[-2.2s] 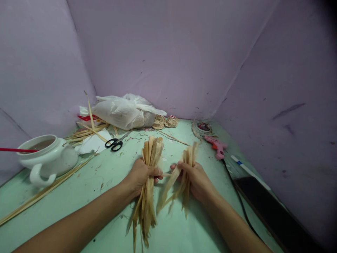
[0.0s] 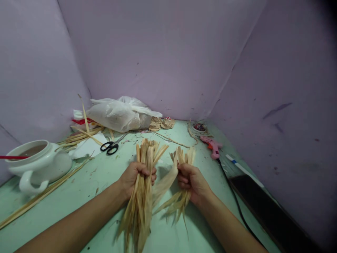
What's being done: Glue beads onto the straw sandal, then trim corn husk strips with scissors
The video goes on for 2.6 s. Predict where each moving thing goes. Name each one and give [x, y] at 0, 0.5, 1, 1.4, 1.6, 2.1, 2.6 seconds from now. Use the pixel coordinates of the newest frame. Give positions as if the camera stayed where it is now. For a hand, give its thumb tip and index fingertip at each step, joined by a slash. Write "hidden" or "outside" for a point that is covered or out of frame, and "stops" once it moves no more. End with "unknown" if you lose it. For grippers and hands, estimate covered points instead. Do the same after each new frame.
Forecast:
large bundle of corn husk strips: [142, 188] [142, 189] [143, 188] [146, 190] [145, 191] [144, 190] [148, 191]
small bundle of corn husk strips: [183, 182] [181, 185] [179, 188] [177, 188] [179, 186] [178, 186] [176, 186]
wide pale corn husk piece: [165, 184] [166, 197] [162, 197] [160, 197] [166, 196] [158, 193] [159, 198]
left hand: [149, 174]/[150, 172] [159, 172]/[155, 170] [158, 175]/[156, 172] [165, 177]/[163, 172] [164, 174]/[160, 174] [159, 179]/[160, 168] [167, 180]/[167, 170]
right hand: [178, 167]/[180, 167] [169, 166]/[172, 173] [166, 169]/[167, 175] [161, 176]/[167, 179] [164, 172]/[171, 178] [164, 172]/[167, 174] [160, 178]/[168, 182]

